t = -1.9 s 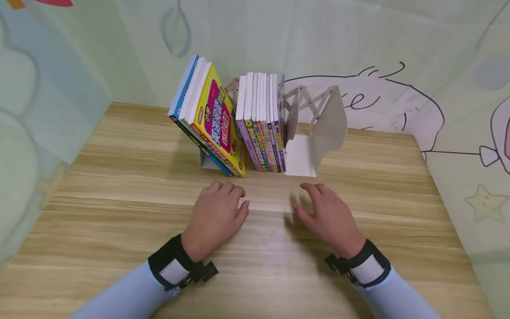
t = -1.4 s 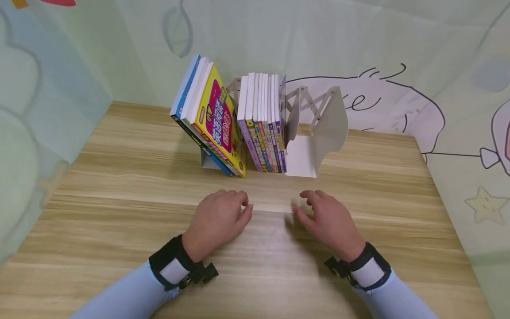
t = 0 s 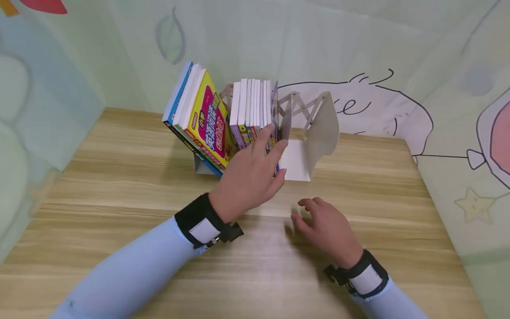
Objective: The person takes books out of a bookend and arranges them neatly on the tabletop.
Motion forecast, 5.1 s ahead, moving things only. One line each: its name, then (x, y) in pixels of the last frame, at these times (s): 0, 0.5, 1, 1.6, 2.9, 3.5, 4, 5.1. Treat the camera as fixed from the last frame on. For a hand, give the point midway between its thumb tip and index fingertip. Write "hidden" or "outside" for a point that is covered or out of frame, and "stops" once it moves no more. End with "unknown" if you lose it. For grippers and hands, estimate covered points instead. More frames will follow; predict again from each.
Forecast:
purple book with yellow title panel: (272, 115) (272, 115) (272, 112) (272, 121) (272, 132) (275, 162) (290, 196) (342, 178)
left hand: (275, 155) (271, 150) (269, 154) (274, 150) (263, 148) (249, 169) (255, 191) (252, 196)
right hand: (287, 208) (286, 209) (284, 209) (283, 211) (286, 208) (290, 198) (295, 187) (352, 180)

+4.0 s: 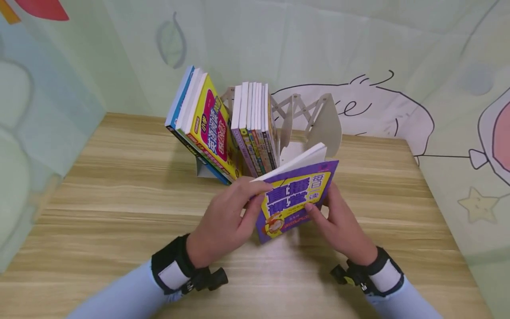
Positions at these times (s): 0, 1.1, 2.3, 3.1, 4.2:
purple book with yellow title panel: (295, 198) (345, 180) (375, 170) (364, 179) (364, 180)
left hand: (259, 193) (255, 199) (256, 215) (255, 219) (253, 211)
right hand: (297, 189) (355, 181) (386, 171) (375, 175) (354, 178)

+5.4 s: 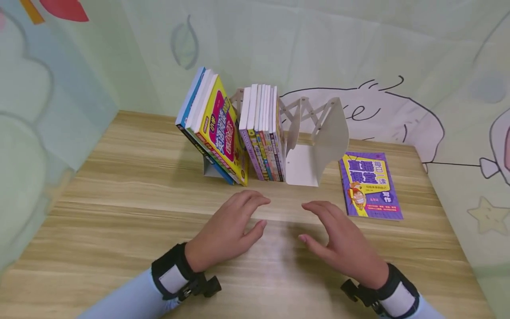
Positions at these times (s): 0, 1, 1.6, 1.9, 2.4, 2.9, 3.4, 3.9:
lavender book with orange title banner: (276, 134) (276, 134) (276, 124) (276, 125) (278, 135) (279, 171) (289, 221) (294, 223)
left hand: (259, 210) (275, 144) (275, 147) (274, 144) (268, 156) (260, 158) (261, 186) (262, 191)
right hand: (291, 220) (302, 227) (300, 229) (300, 229) (301, 229) (302, 226) (302, 220) (312, 223)

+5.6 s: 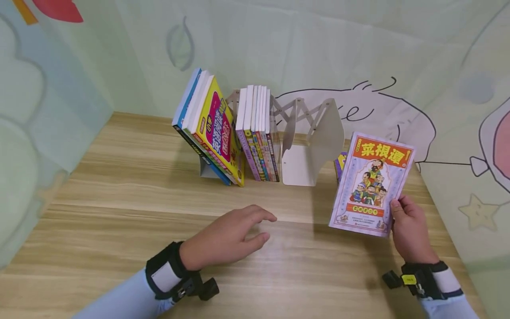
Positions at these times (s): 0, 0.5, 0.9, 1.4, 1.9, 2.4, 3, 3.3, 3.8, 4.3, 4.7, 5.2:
lavender book with orange title banner: (372, 184) (369, 184) (365, 188) stops
left hand: (263, 226) (262, 227) (261, 228) (261, 229) (258, 232) (258, 232) (257, 230) (259, 222) (259, 214) (258, 207) (264, 189) (276, 153)
right hand: (378, 192) (381, 190) (380, 189) (372, 189) (369, 193) (371, 193) (377, 193) (360, 186) (302, 212) (283, 226) (283, 234) (286, 243)

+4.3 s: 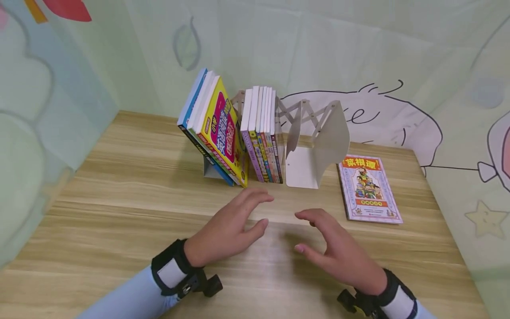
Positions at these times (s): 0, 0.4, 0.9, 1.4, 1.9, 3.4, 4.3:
dark Sherlock Holmes book: (273, 136) (273, 136) (273, 136) (273, 136) (273, 127) (282, 149) (310, 206)
left hand: (262, 209) (268, 191) (280, 154) (276, 154) (273, 155) (263, 165) (256, 217)
right hand: (286, 228) (286, 236) (289, 245) (290, 248) (290, 248) (297, 249) (309, 218)

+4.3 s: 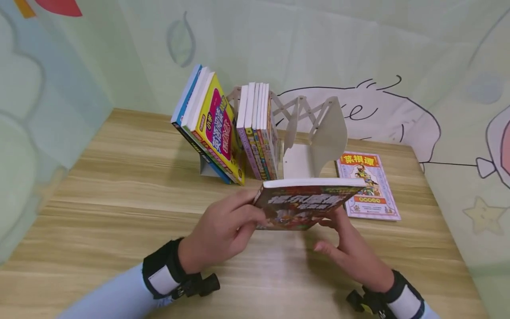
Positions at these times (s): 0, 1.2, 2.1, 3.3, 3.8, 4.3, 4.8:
dark Sherlock Holmes book: (307, 204) (350, 184) (384, 173) (368, 184) stops
left hand: (252, 216) (253, 218) (251, 205) (250, 209) stops
right hand: (307, 216) (361, 196) (395, 186) (385, 186) (376, 190) (373, 192) (358, 192)

